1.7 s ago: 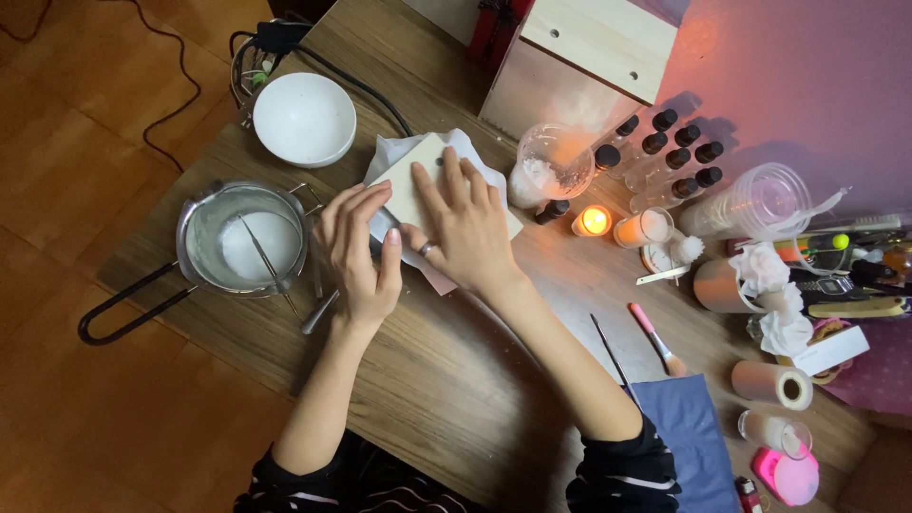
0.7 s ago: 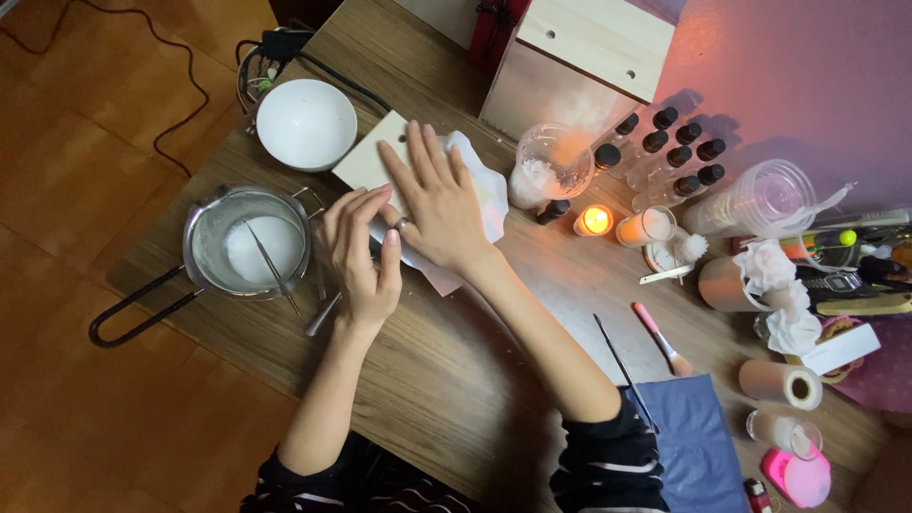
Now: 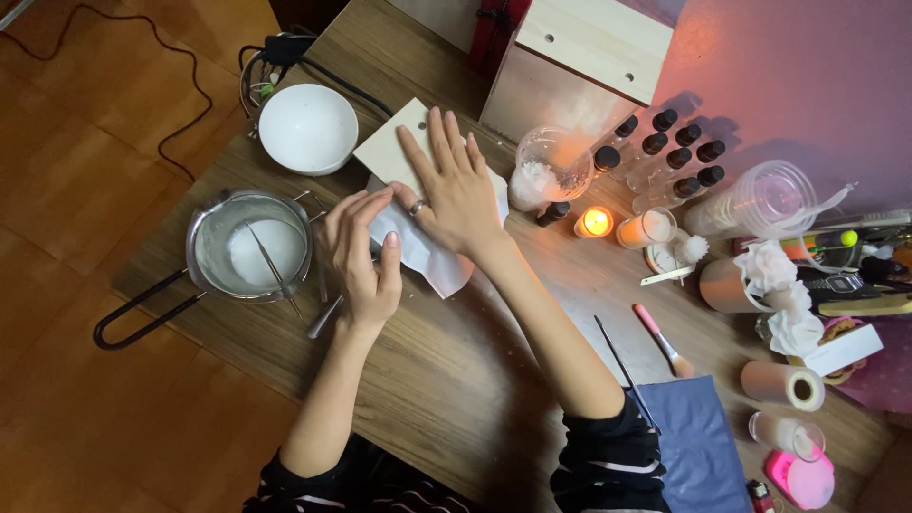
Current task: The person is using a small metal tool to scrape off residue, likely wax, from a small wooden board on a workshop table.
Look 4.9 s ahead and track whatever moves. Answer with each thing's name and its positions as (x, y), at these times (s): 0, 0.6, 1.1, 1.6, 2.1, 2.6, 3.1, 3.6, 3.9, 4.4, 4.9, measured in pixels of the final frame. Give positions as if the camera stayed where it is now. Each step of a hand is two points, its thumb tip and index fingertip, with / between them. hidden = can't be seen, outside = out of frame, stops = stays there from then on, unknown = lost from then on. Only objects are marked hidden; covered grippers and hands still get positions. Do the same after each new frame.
small wooden board with two holes: (429, 167) (398, 164) (431, 178) (387, 171) (422, 158) (454, 220) (554, 316) (527, 265) (502, 252) (497, 270) (497, 269)
left hand: (393, 233)/(390, 195) (397, 233)/(393, 198) (399, 235)/(395, 201) (393, 235)/(392, 201) (393, 235)/(394, 201) (377, 234)/(375, 240) (398, 231)/(382, 200) (428, 257)/(434, 257) (433, 343)/(450, 278) (450, 368)/(467, 303) (457, 391)/(475, 335)
right hand: (390, 188)/(400, 131) (365, 184)/(371, 127) (391, 200)/(402, 142) (347, 191)/(357, 132) (381, 175)/(394, 118) (412, 258)/(429, 180) (534, 356)/(518, 263) (582, 237)/(488, 196) (570, 218)/(474, 194) (573, 237)/(460, 230) (554, 238)/(470, 232)

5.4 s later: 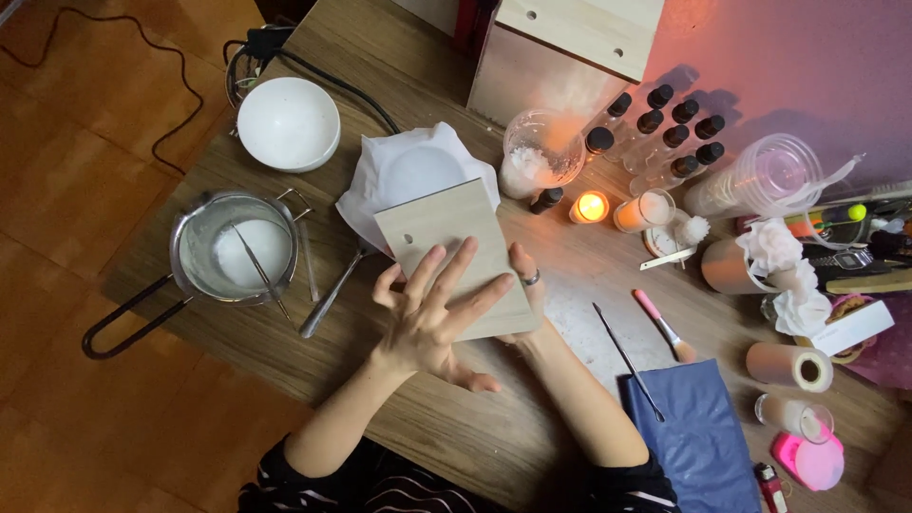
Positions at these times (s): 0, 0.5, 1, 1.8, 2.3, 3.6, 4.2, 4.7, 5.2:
small wooden board with two holes: (456, 261) (451, 194) (431, 172) (434, 163) (431, 178) (444, 192) (399, 184) (421, 149) (430, 187)
left hand: (497, 395)/(511, 281) (413, 299)/(410, 273) (402, 284)/(408, 263) (389, 268)/(403, 253) (394, 269)/(405, 250) (398, 268)/(410, 251) (397, 266)/(408, 251) (385, 260)/(400, 250) (385, 264)/(401, 254)
right hand: (514, 235)/(456, 237) (437, 241)/(478, 130) (368, 186)/(373, 128) (366, 170)/(358, 112) (355, 195)/(353, 131) (367, 217)/(368, 147) (320, 205)/(317, 136) (348, 154)/(353, 90) (357, 204)/(360, 129)

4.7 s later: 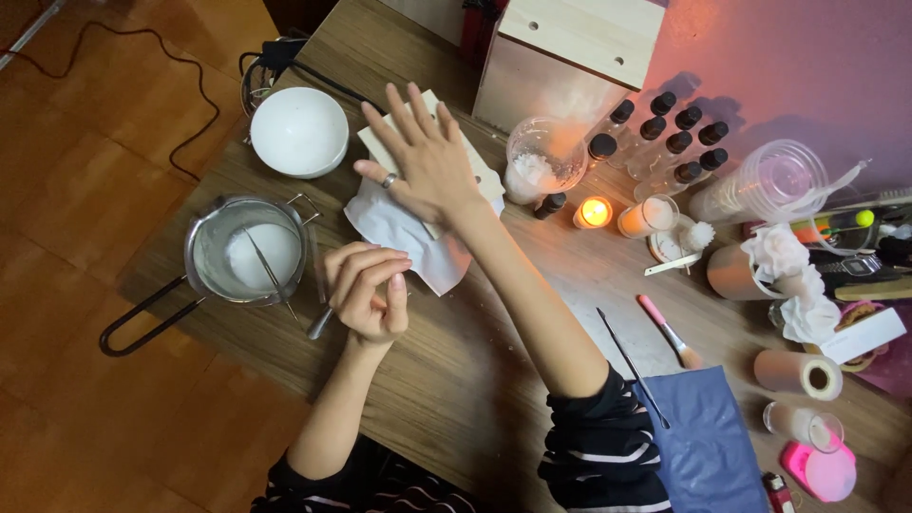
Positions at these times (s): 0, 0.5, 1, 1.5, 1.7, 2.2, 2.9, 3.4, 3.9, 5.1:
small wooden board with two holes: (430, 162) (439, 199) (423, 158) (443, 158) (445, 170) (411, 199) (431, 187) (413, 193) (433, 171) (469, 267)
left hand: (394, 273)/(409, 263) (394, 277)/(410, 267) (398, 271)/(415, 262) (399, 273)/(415, 264) (403, 274)/(419, 265) (426, 289)/(431, 279) (414, 287)/(407, 276) (446, 297)/(458, 295) (462, 307)/(473, 305) (433, 268)/(434, 261)
right hand: (359, 167)/(365, 105) (367, 217)/(370, 143) (346, 158)/(356, 96) (370, 150)/(389, 102) (373, 166)/(392, 116) (333, 218)/(356, 155) (373, 180)/(398, 145) (343, 196)/(370, 149) (369, 159)/(387, 118) (431, 305)/(430, 213)

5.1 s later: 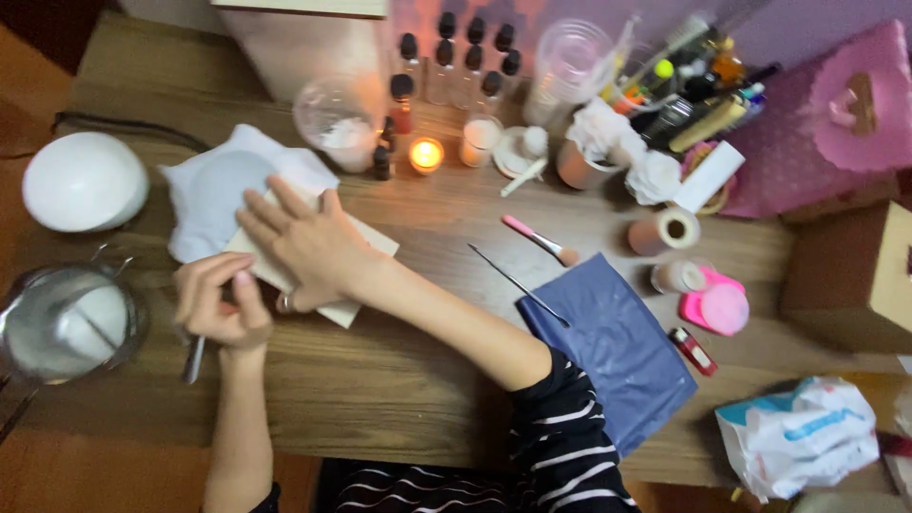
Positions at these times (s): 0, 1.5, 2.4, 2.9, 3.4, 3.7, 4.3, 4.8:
small wooden board with two holes: (314, 254) (286, 196) (304, 204) (365, 245) (306, 274) (324, 256) (154, 322) (169, 340)
white tissue sheet: (239, 192) (239, 192) (239, 192) (239, 192) (239, 192) (239, 192) (239, 192) (209, 212)
left hand: (248, 268)/(255, 261) (302, 274)/(289, 262) (291, 270)/(273, 242) unknown
right hand: (290, 305)/(243, 215) (348, 217)/(345, 191) (376, 189)/(358, 195) (393, 210)/(399, 229) (378, 251)/(389, 246) (366, 221)/(382, 220) (283, 272)/(319, 254) (298, 299)/(304, 289)

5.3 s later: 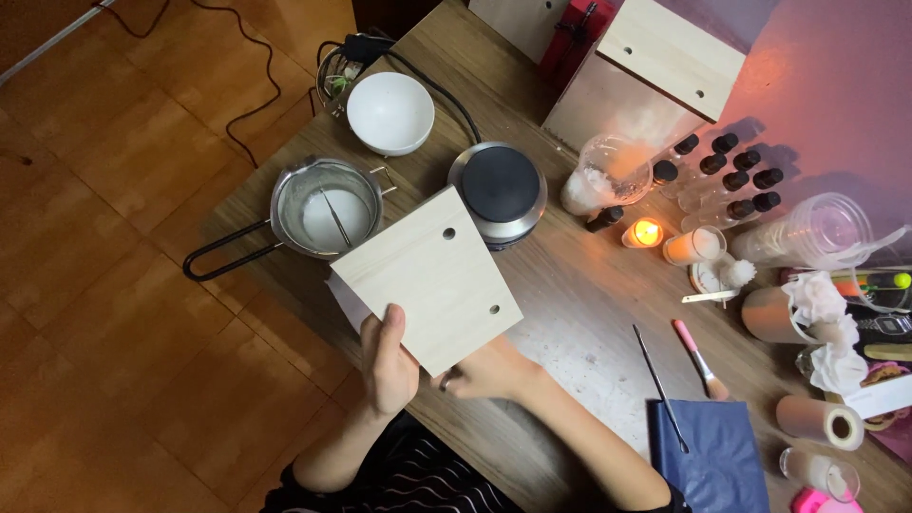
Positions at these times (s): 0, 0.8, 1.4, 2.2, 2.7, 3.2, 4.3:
small wooden board with two holes: (428, 279) (476, 336) (477, 313) (516, 328) (543, 334) (553, 327) outside
white tissue sheet: (349, 301) (562, 308) (632, 260) (684, 296) (682, 306) (699, 308) (886, 358)
left hand: (400, 300)/(410, 268) (422, 350)/(449, 300) (428, 327)/(452, 279) (480, 353)/(496, 307) (486, 344)/(493, 325) (508, 350)/(515, 324) outside
right hand: (431, 377)/(443, 369) (530, 322)/(547, 301) (632, 236)/(611, 264) (554, 315)/(577, 309) (590, 287)/(600, 317) (597, 291)/(608, 320) (759, 338)/(734, 354)

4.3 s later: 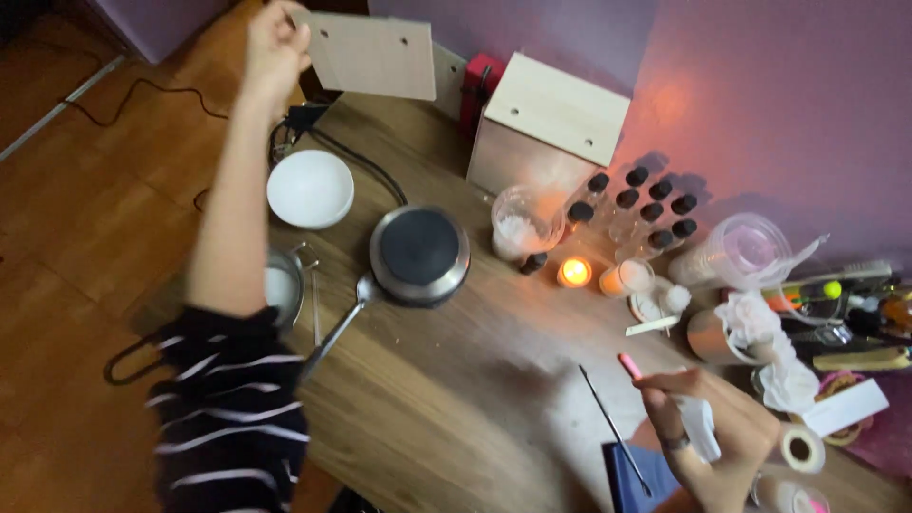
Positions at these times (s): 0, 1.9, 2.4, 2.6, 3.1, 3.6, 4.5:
white tissue sheet: (698, 427) outside stops
right hand: (655, 385)/(641, 400) outside outside outside outside outside outside

